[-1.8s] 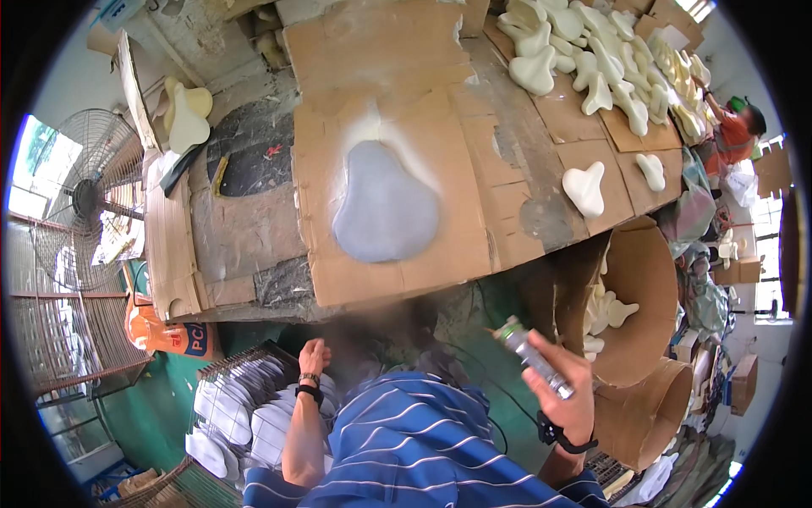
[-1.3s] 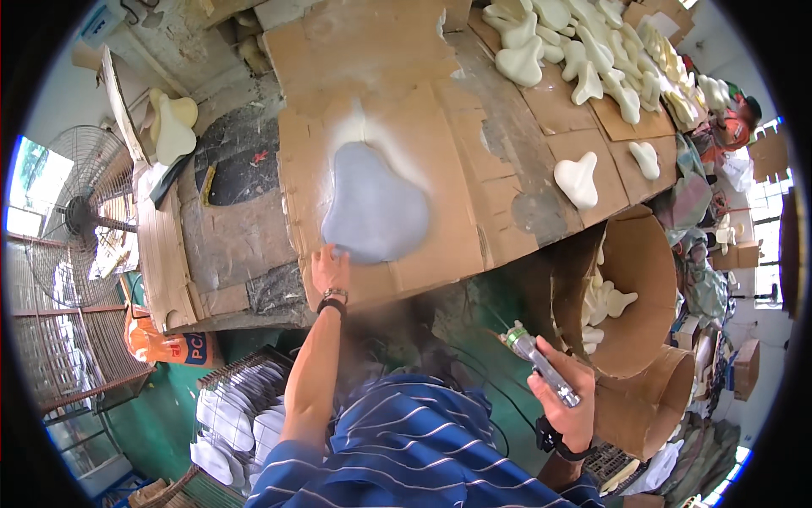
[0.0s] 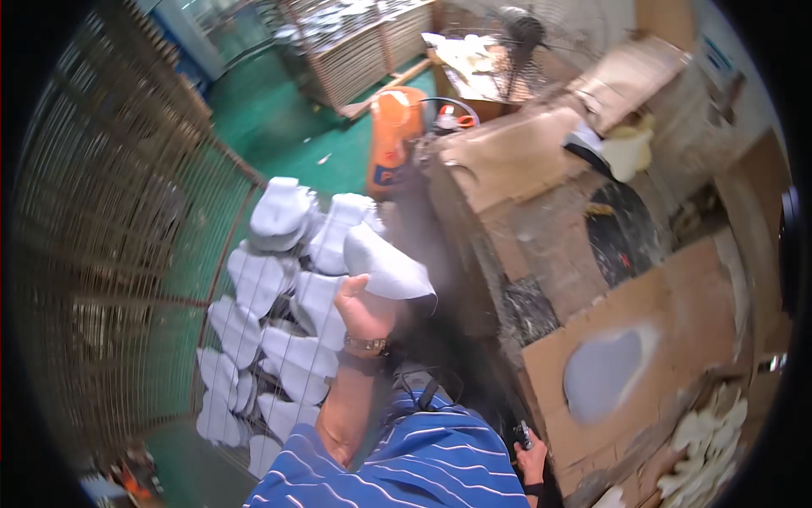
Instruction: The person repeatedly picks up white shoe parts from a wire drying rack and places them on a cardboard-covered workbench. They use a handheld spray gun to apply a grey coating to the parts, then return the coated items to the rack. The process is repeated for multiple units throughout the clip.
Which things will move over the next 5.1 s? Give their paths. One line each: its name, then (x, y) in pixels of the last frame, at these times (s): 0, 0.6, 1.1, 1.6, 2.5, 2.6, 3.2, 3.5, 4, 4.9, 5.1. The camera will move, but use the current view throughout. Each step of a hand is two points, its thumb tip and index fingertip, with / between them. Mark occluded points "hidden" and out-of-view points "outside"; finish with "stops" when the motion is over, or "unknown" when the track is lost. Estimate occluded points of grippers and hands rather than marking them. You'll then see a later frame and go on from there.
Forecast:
metal spray gun: (523, 436) (512, 397) (520, 425) (578, 507) outside outside outside outside outside outside outside
grey saddle-shaped cover: (384, 267) (244, 264) (265, 264) stops
grey saddle-shaped cover: (601, 373) (601, 373) (601, 373) (601, 373) (601, 373) (601, 373) (601, 373) (607, 377) (605, 381) (626, 394) (626, 394)
left hand: (357, 279)/(371, 253) (227, 287)/(232, 278) (425, 303)/(428, 299) (403, 338)/(405, 341) (428, 346)/(429, 342) (425, 347)/(427, 343) (502, 352)/(504, 346) (574, 368)/(587, 360) (566, 355)/(585, 353) (465, 343)/(486, 327) (458, 344)/(479, 328)
right hand: (516, 445)/(526, 429) (508, 409)/(512, 393) (508, 434)/(524, 415) (566, 506)/(595, 498) outside outside outside/(608, 503) outside outside outside outside

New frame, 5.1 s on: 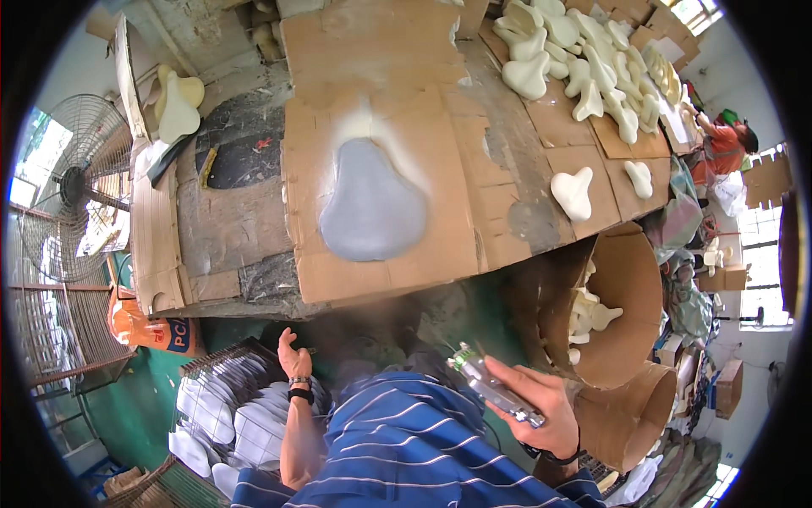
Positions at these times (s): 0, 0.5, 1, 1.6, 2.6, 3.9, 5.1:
metal spray gun: (496, 387) (510, 336) (525, 345) (521, 361) (529, 325) (391, 358) (370, 383)
grey saddle-shaped cover: (370, 204) (370, 204) (370, 204) (370, 204) (388, 194) (253, 487) outside
left hand: (300, 352)/(288, 329) (302, 352)/(291, 330) (305, 346)/(296, 324) (330, 273)/(325, 254) (332, 228)/(317, 217) (273, 502)/(260, 492) (274, 419)/(271, 410)
right hand: (510, 410)/(496, 353) (503, 357)/(510, 310) (517, 363)/(527, 315) (518, 373)/(524, 331) (523, 339)/(527, 303) (401, 367)/(381, 356) (381, 397)/(360, 375)

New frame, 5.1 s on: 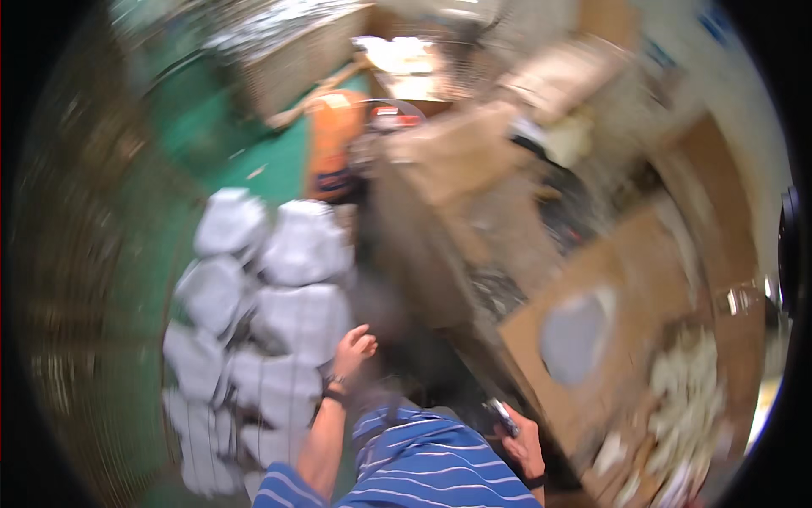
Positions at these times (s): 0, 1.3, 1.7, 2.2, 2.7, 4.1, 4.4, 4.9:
metal spray gun: (502, 418) (597, 468) (611, 472) (593, 473) (610, 463) (600, 482) (587, 479) (589, 489)
left hand: (365, 339)/(364, 329) (394, 356)/(394, 352) (392, 358)/(392, 354) (392, 360)/(392, 357) (391, 362)/(390, 357) (395, 361)/(396, 355) (404, 358)/(404, 354) (456, 350)/(456, 344)
right hand: (497, 431)/(503, 408) (587, 475)/(610, 455) (602, 475)/(622, 460) (582, 480)/(606, 458) (600, 468)/(622, 452) (590, 491)/(615, 469) (575, 489)/(604, 465) (577, 496)/(601, 477)

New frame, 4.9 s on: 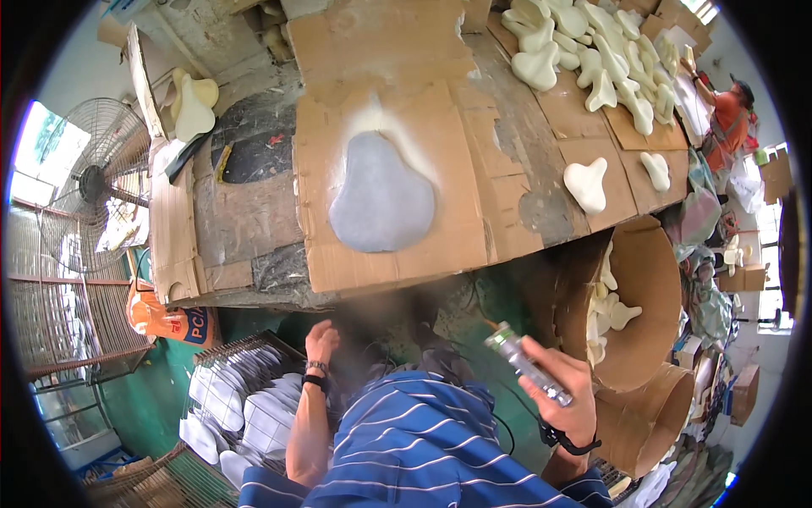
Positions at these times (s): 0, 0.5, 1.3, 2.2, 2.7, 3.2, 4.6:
metal spray gun: (528, 364) (552, 354) (533, 349) (419, 345) (321, 390) (281, 436) (467, 355)
grey saddle-shaped cover: (379, 197) (383, 195) (375, 197) (167, 385) outside outside hidden
left hand: (330, 329)/(329, 322) (348, 242)/(337, 233) (339, 266)/(328, 261) (234, 387)/(222, 359) outside/(277, 504) outside (329, 390)/(331, 389)
right hand: (523, 382)/(526, 339) (547, 370)/(554, 322) (537, 371)/(533, 319) (422, 360)/(400, 329) (332, 392)/(308, 388) (286, 440)/(276, 433) (463, 372)/(466, 331)

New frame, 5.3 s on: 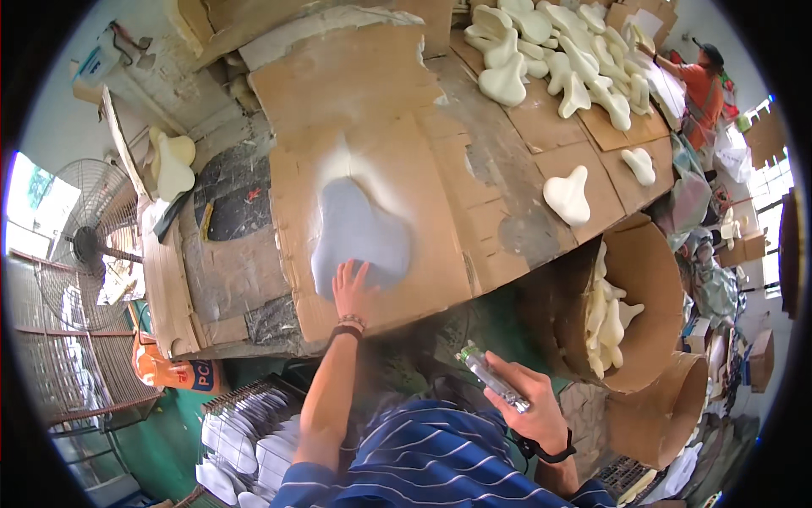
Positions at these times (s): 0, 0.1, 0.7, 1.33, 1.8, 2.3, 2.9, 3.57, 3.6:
metal spray gun: (492, 378) (500, 372) (487, 363) (488, 371) (483, 383) (460, 418) (477, 411) (452, 388) (454, 387)
grey saddle-shaped cover: (359, 240) (361, 238) (368, 236) (365, 237) (353, 243) (325, 260) stops
left hand: (370, 287)/(362, 265) (371, 282)/(362, 264) (392, 274)/(367, 250) (366, 278)/(342, 252) (354, 274)/(324, 251) (304, 367)/(306, 362) (321, 397)/(325, 400) stops
right hand: (487, 392)/(490, 356) (495, 387)/(498, 351) (489, 378)/(489, 341) (486, 386)/(488, 350) (484, 402)/(484, 360) (467, 433)/(455, 391) (475, 424)/(474, 383) (447, 403)/(446, 360) (451, 402)/(450, 360)

